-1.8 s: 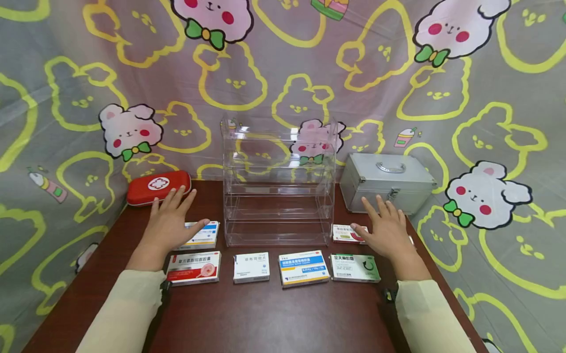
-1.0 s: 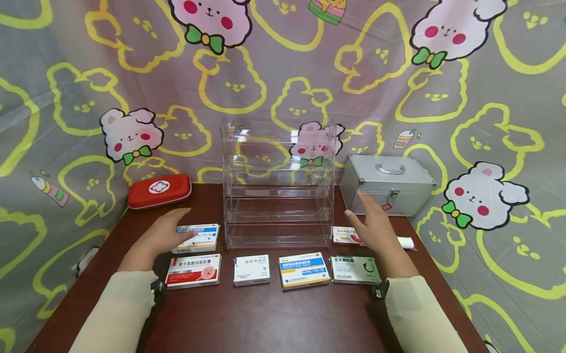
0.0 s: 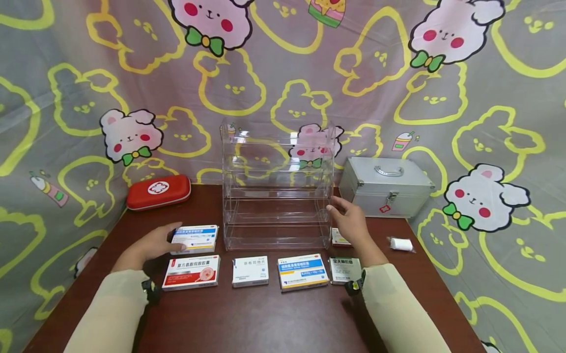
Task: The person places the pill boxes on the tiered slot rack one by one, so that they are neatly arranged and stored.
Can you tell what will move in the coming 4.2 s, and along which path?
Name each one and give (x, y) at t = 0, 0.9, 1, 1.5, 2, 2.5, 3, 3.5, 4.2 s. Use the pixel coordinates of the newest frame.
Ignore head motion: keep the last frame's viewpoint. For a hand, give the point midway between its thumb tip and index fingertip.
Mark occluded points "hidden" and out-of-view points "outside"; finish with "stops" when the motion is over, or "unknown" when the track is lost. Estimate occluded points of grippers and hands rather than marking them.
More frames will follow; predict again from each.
white and blue pill box: (195, 238) (187, 232) (186, 230) (184, 223) (181, 185) (216, 149) (245, 131) (259, 122) (261, 118)
left hand: (182, 236) (172, 232) (170, 230) (163, 219) (158, 186) (190, 145) (222, 123) (238, 112) (240, 109)

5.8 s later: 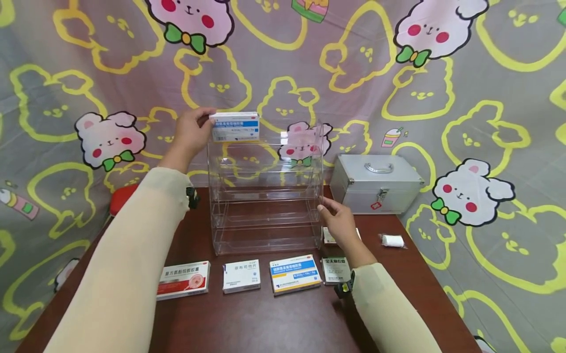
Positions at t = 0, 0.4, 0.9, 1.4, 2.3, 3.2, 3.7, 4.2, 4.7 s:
white and red pill box: (183, 279) (183, 279) (183, 279) (179, 281) (175, 276) (166, 242) (155, 190) (193, 146) (247, 133)
left hand: (213, 113) (195, 126) (198, 211) (181, 266) (162, 277) (143, 239) (131, 195) (164, 149) (222, 128)

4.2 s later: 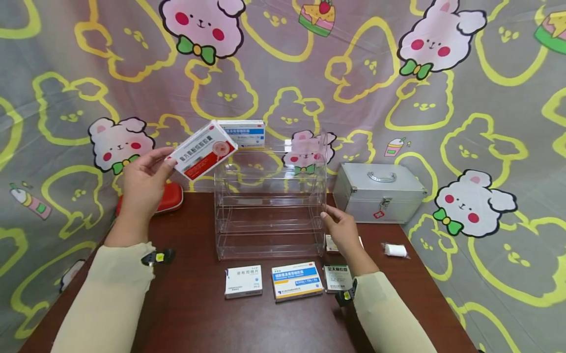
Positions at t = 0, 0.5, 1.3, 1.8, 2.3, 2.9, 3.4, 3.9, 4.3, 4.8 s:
white and red pill box: (202, 152) (254, 140) (289, 129) (297, 131) (301, 129) (300, 137) stops
left hand: (174, 154) (230, 135) (273, 119) (279, 120) (283, 118) (283, 125) (285, 122) (268, 130) (216, 160) (217, 202)

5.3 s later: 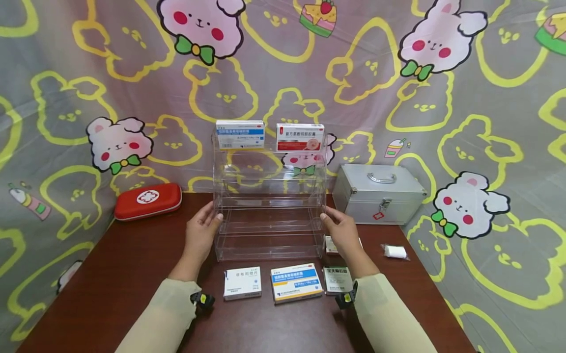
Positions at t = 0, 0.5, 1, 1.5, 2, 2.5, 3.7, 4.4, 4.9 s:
white pill box with pink ring design: (331, 245) (331, 245) (331, 245) (345, 244) (348, 242) (351, 242) (357, 202) (308, 168) (286, 159)
right hand: (322, 210) (323, 211) (354, 224) (357, 243) (358, 245) (367, 243) (378, 196) (330, 160) (305, 148)

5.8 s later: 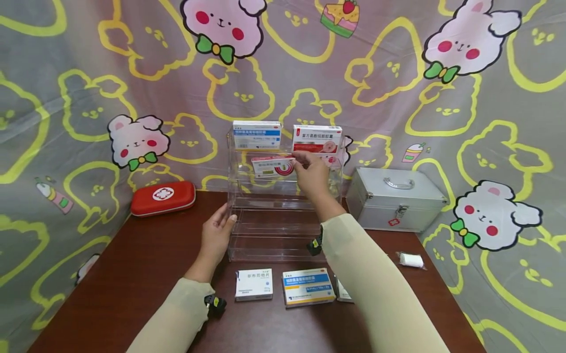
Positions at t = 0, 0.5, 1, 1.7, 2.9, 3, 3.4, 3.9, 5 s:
white pill box with pink ring design: (273, 166) (262, 169) stops
white and green pill box: (343, 292) (343, 292) (343, 292) (343, 292) (343, 292) (371, 288) (374, 290) (374, 285) (387, 268)
right hand: (291, 156) (279, 159) (277, 162) (289, 166) (376, 275) (377, 279) (377, 285) (376, 287) (391, 258)

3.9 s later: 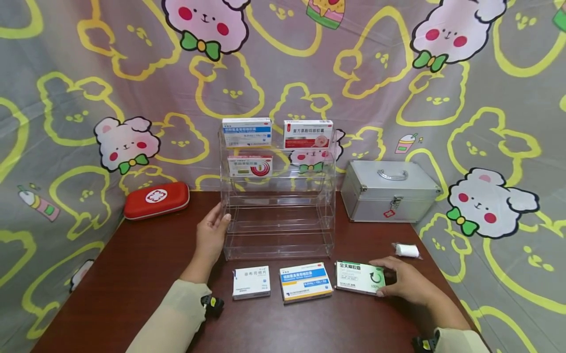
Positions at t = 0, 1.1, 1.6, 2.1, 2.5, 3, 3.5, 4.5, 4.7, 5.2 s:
white and green pill box: (360, 277) (368, 256) (342, 199) (309, 156) (302, 150) (300, 152) (303, 162) stops
right hand: (372, 280) (386, 251) (365, 195) (333, 154) (324, 147) (321, 148) (320, 151) (320, 155) (321, 156) (324, 181)

